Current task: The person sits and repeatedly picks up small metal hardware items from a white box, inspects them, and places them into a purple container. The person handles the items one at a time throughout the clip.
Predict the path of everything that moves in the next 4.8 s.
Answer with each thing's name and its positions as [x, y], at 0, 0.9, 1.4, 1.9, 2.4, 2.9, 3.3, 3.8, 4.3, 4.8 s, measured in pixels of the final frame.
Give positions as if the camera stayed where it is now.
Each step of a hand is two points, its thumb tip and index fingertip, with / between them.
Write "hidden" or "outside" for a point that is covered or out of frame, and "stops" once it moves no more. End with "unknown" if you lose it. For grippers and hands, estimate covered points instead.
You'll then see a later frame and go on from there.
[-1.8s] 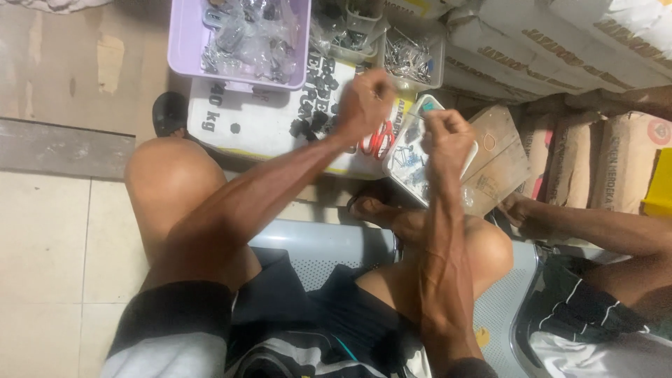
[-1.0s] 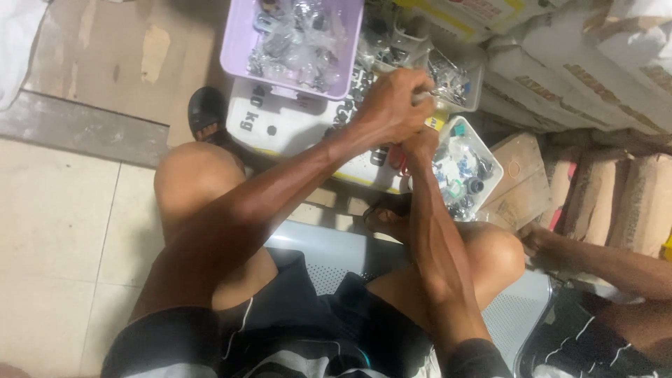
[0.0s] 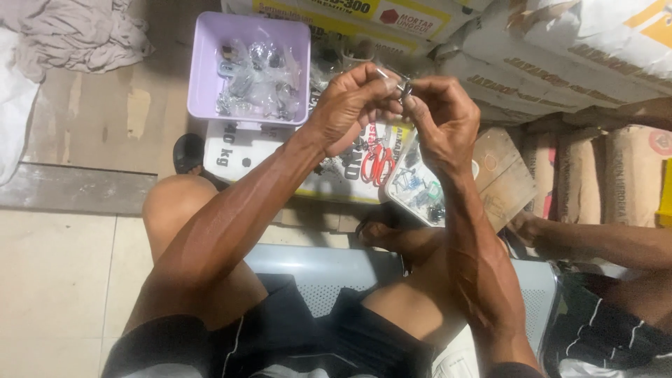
small metal hardware piece: [404, 91] [388, 109] hidden hidden hidden hidden hidden hidden hidden hidden
left hand: [392, 84]/[390, 84] [386, 105]/[379, 110] [349, 86]/[365, 112] [392, 94]/[373, 127] [391, 95]/[379, 74] [387, 107]/[385, 123] [396, 96]/[393, 102] [357, 128]/[360, 130] [385, 140]/[388, 75] [375, 112]/[390, 93]
right hand: [408, 99]/[410, 91] [386, 111]/[393, 114] [413, 161]/[411, 164] [368, 152]/[367, 170] [394, 112]/[396, 111] [409, 107]/[407, 114] [394, 101]/[399, 105] [427, 155]/[426, 148] [382, 151]/[388, 141] [396, 137]/[392, 132]

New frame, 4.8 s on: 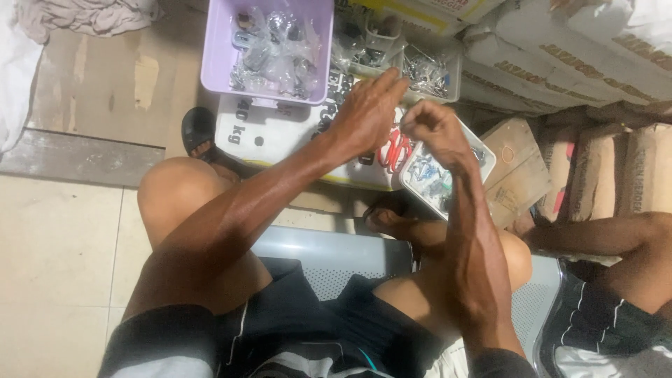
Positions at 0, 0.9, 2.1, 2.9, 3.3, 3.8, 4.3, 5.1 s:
small metal hardware piece: hidden [419, 91] [461, 108] hidden hidden hidden hidden hidden
left hand: [390, 102]/[408, 83] [416, 93]/[408, 87] [365, 55]/[376, 65] [389, 86]/[403, 64] [395, 116]/[394, 118] [394, 116]/[391, 117] [409, 98]/[402, 107] [382, 94]/[395, 71]
right hand: [410, 130]/[408, 125] [423, 93]/[428, 98] [469, 106]/[465, 104] [393, 128]/[396, 140] [415, 128]/[410, 114] [408, 115]/[407, 107] [416, 103]/[420, 103] [385, 136]/[390, 129]

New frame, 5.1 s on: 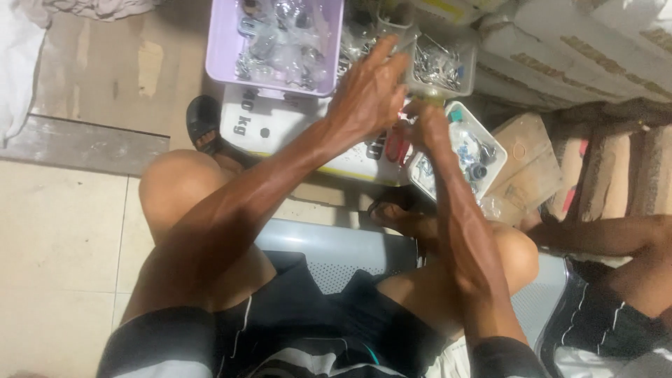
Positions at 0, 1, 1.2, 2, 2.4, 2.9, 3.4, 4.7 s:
small metal hardware piece: hidden [448, 86] [421, 94] hidden hidden hidden hidden hidden
left hand: [397, 80]/[412, 54] [406, 80]/[407, 91] [405, 89]/[406, 101] [386, 72]/[395, 79] [409, 64]/[415, 52] [401, 74]/[406, 77] [424, 88]/[424, 96] [392, 78]/[396, 96]
right hand: [397, 124]/[402, 117] [441, 93]/[452, 86] [427, 98]/[431, 97] [453, 98]/[451, 104] [443, 141]/[445, 149] [367, 98]/[369, 100] [450, 85]/[449, 85] [472, 146]/[464, 144]

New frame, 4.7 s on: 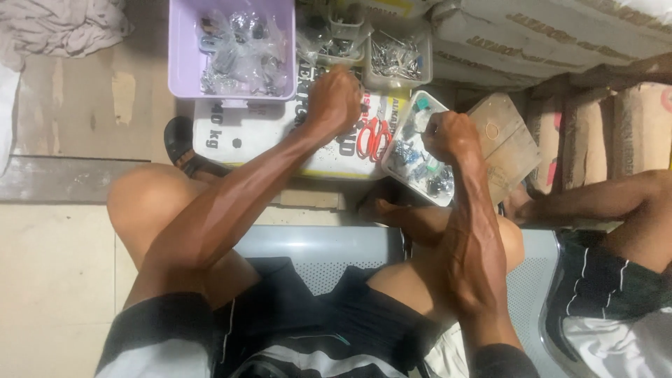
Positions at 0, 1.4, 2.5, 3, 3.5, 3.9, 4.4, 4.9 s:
left hand: [348, 82]/[354, 98] [366, 71]/[363, 83] [395, 64]/[395, 61] [368, 73]/[373, 65] [350, 92]/[351, 112] [347, 89]/[364, 96] [367, 97]/[368, 106] [372, 119]/[371, 114]
right hand: [436, 138]/[429, 137] [350, 105]/[349, 104] [398, 77]/[393, 84] [399, 67]/[401, 47] [431, 96]/[438, 113] [404, 147]/[402, 142] [357, 119]/[358, 131] [354, 103]/[357, 105]

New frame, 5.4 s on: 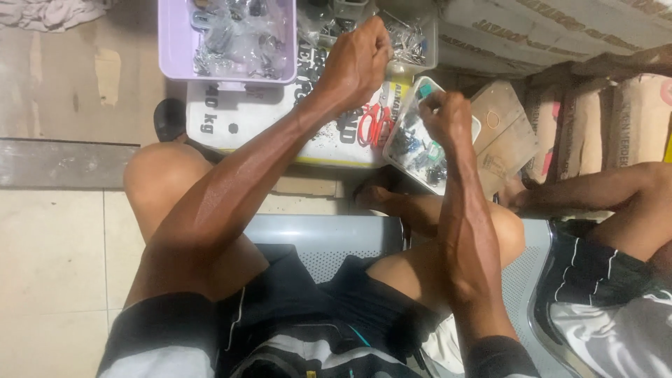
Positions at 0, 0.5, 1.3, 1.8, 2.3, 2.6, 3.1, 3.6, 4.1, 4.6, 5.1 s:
metal screw: hidden hidden [406, 49] [404, 49] [400, 32] [393, 39] hidden hidden hidden hidden hidden
left hand: [377, 43]/[386, 52] [398, 47]/[396, 52] [392, 27]/[392, 34] [393, 48]/[394, 61] [384, 13]/[388, 22] [379, 27]/[385, 35] [374, 81]/[377, 83] [331, 89]/[340, 94] [331, 74]/[341, 93] [351, 88]/[345, 93] [380, 38]/[360, 57]
right hand: [430, 111]/[419, 110] [399, 132]/[406, 126] [431, 48]/[421, 51] [414, 52]/[412, 63] [409, 47]/[402, 22] [409, 54]/[406, 19] [366, 84]/[365, 97] [407, 136]/[417, 136] [417, 110]/[409, 103] [349, 111]/[347, 111] [393, 53]/[388, 56]

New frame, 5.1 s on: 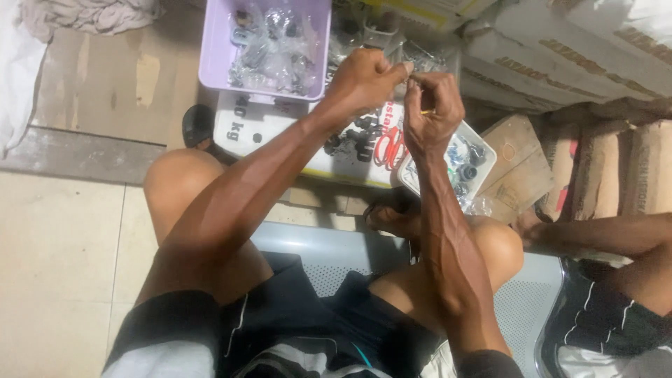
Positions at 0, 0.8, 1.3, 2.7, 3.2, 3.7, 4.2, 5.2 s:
small metal screw: [411, 75] [412, 77] [419, 83] [408, 71] [404, 73] [397, 80] hidden hidden
left hand: [407, 67]/[386, 83] [405, 72]/[406, 79] [406, 78]/[407, 90] [396, 63]/[397, 58] [395, 67]/[397, 63] [393, 77]/[399, 84] [369, 104]/[373, 104] [341, 125]/[343, 125]
right hand: [418, 82]/[413, 85] [417, 80]/[416, 84] [424, 91]/[424, 81] [429, 76]/[436, 71] [420, 81]/[426, 74] [400, 82]/[404, 83] [410, 121]/[408, 113] [413, 149]/[416, 139]

